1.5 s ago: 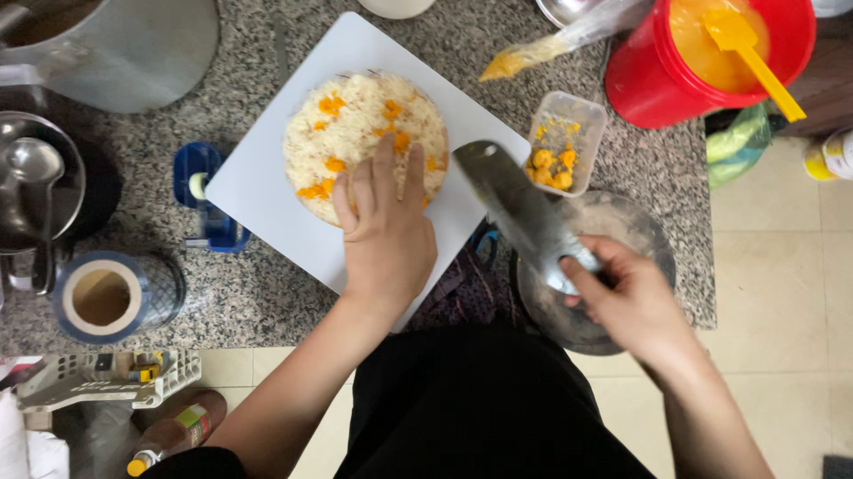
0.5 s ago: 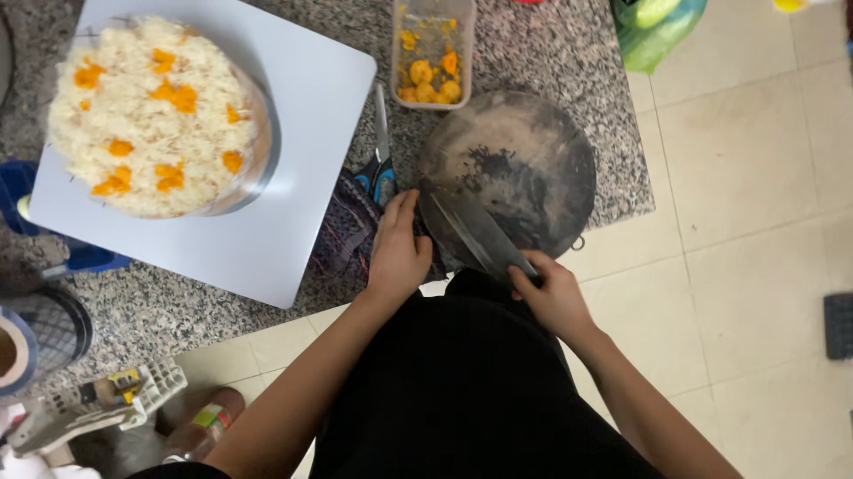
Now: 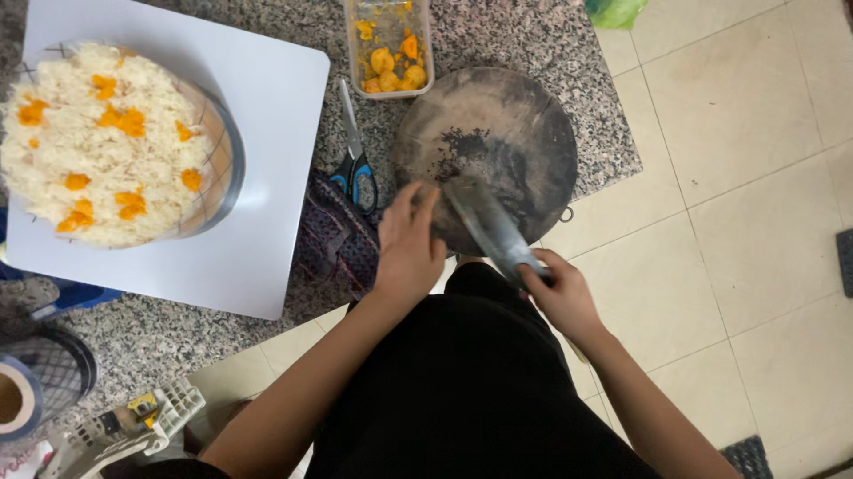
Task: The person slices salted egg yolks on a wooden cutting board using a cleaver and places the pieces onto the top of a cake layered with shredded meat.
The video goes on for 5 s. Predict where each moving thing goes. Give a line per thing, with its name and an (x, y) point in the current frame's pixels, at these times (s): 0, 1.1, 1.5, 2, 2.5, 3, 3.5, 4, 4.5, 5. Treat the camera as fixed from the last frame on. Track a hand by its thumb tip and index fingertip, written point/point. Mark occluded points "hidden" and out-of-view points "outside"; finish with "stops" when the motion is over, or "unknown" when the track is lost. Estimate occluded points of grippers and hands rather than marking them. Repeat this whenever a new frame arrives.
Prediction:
cleaver with wooden handle: (501, 239) (485, 217) (427, 188) (263, 234) (195, 243) (207, 259) (253, 252) (236, 252) (252, 258) (221, 208)
left hand: (433, 240)/(429, 189) (429, 206)/(428, 154) (323, 239)/(285, 157) (141, 278)/(90, 211) (151, 287)/(101, 222) (95, 265)/(30, 196) (79, 241)/(13, 160) (106, 243)/(91, 162) (74, 233)/(46, 147) (50, 283)/(61, 160)
right hand: (519, 271)/(520, 258) (502, 245)/(501, 234) (462, 235)/(457, 212) (287, 269)/(278, 225) (221, 279)/(210, 238) (228, 295)/(219, 253) (280, 288)/(263, 245) (263, 287)/(251, 243) (277, 294)/(260, 247) (286, 260)/(249, 219)

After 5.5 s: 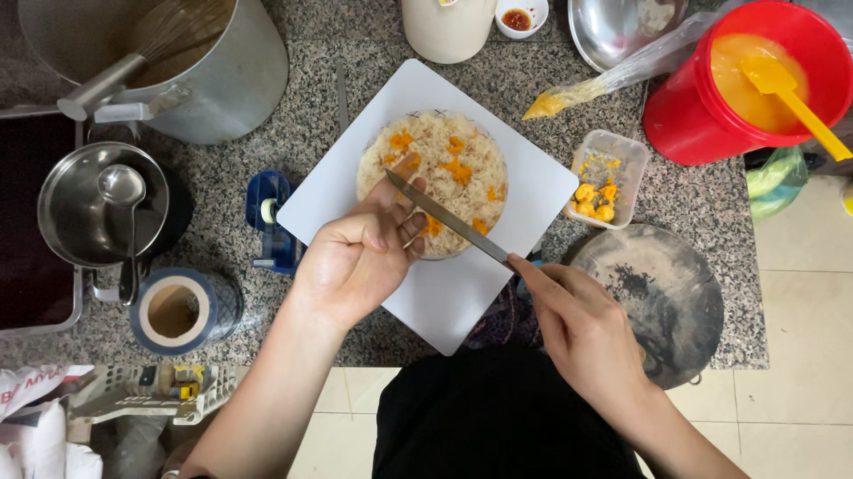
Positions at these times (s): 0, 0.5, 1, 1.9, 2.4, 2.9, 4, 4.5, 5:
cleaver with wooden handle: (485, 243) (491, 238) (490, 230) (488, 244) (493, 241) (533, 216) (636, 223) (657, 283) (681, 294)
round cake on white square board: (432, 184) (432, 184) (432, 184) (432, 184) (432, 184) (432, 184) (432, 184) (432, 184) (357, 165)
left hand: (380, 241)/(413, 185) (375, 242)/(418, 168) (366, 244)/(412, 165) (392, 255)/(402, 175) (384, 255)/(402, 177) (381, 184)/(414, 158) (409, 229)/(427, 196) (569, 310)/(584, 294) (565, 183)/(559, 180)
right hand: (541, 299)/(518, 256) (547, 293)/(520, 250) (539, 278)/(520, 243) (536, 289)/(517, 254) (535, 286)/(523, 251) (558, 255)/(536, 219) (638, 270)/(645, 233) (649, 313)/(658, 301) (681, 327)/(683, 313)

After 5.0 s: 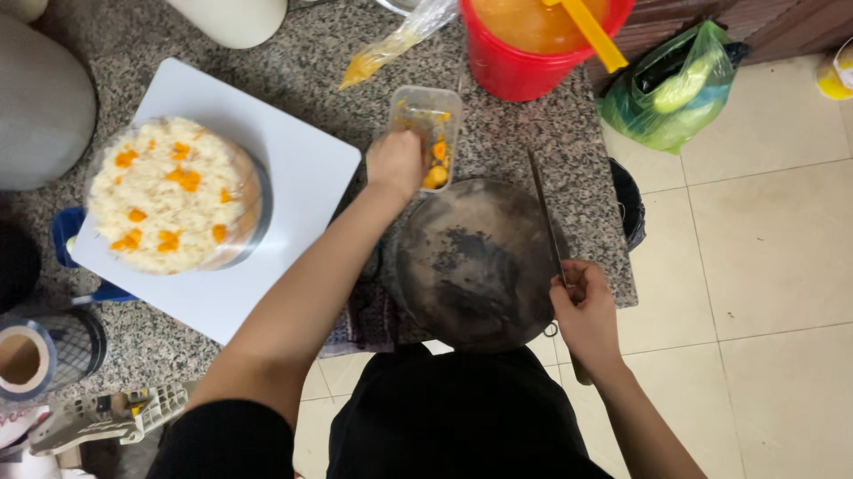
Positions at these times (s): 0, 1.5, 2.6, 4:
cleaver with wooden handle: (554, 246) (550, 248) (549, 250) (479, 278)
round cake on white square board: (173, 196) (162, 194) (150, 188) (145, 190)
left hand: (421, 150)/(418, 147) (395, 130)/(398, 132) (396, 161)/(391, 152) (440, 242)/(439, 233)
right hand: (556, 283)/(562, 266) (556, 284)/(560, 265) (554, 276)/(557, 257) (497, 319)/(493, 285)

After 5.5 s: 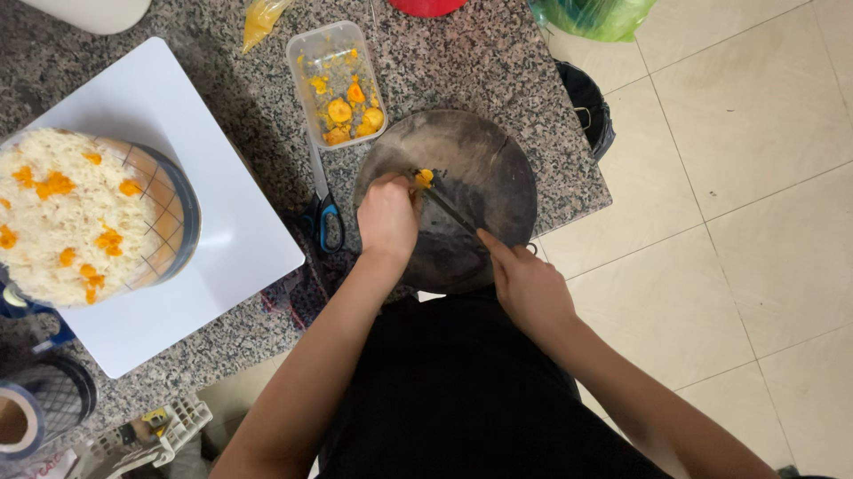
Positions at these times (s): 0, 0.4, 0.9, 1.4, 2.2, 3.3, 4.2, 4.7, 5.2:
left hand: (416, 195)/(414, 196) (416, 192)/(413, 192) (417, 195)/(412, 193) (410, 192)/(410, 189) (407, 191)/(404, 190) (405, 190)/(402, 188) (403, 192)/(401, 186) (401, 192)/(400, 190) (404, 198)/(398, 177)

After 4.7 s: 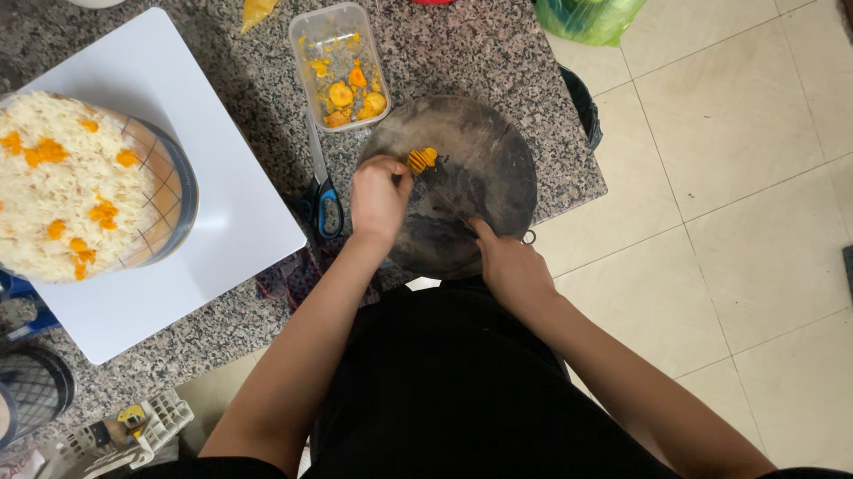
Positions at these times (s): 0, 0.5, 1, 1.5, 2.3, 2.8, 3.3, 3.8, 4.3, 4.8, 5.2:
cleaver with wooden handle: (457, 214) (479, 209) (475, 223) (471, 223) (470, 220) (466, 220) (468, 217) (465, 220) (465, 221) (501, 218) (502, 215)
left hand: (404, 174)/(404, 171) (408, 179)/(403, 158) (409, 175)/(415, 150) (420, 184)/(411, 170) (417, 185)/(411, 175) (414, 182)/(411, 174) (411, 182)/(408, 175) (412, 181)/(408, 178) (411, 184)/(408, 179) (414, 185)/(411, 170) (423, 180)/(415, 166)
right hand: (480, 245)/(475, 221) (498, 246)/(499, 223) (500, 260)/(499, 244) (491, 260)/(490, 240) (488, 254)/(490, 233) (490, 256)/(488, 235) (488, 250)/(488, 230) (490, 255)/(486, 230) (489, 253)/(487, 232) (520, 248)/(514, 227) (520, 247)/(515, 226)

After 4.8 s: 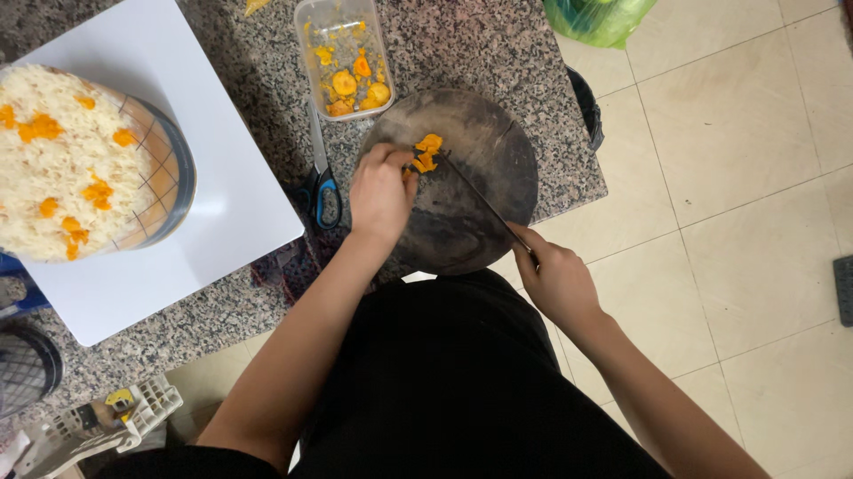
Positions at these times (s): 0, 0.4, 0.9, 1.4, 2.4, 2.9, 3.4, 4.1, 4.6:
cleaver with wooden handle: (496, 217) (497, 214) (471, 193) (314, 184) (251, 170) (257, 169) (260, 166) (501, 217) (506, 212)
round cake on white square board: (75, 164) (75, 164) (51, 177) (67, 176) stops
left hand: (410, 180)/(407, 164) (419, 175)/(412, 160) (415, 173)/(417, 167) (67, 203)/(71, 182) (49, 173)/(55, 143) outside outside (405, 197)/(410, 181) (417, 183)/(419, 174)
right hand: (513, 247)/(509, 226) (513, 247)/(510, 225) (483, 240)/(485, 224) (341, 232)/(343, 211) (265, 218)/(270, 199) (273, 218)/(278, 199) (276, 215)/(282, 193) (503, 239)/(506, 249) (510, 239)/(517, 250)

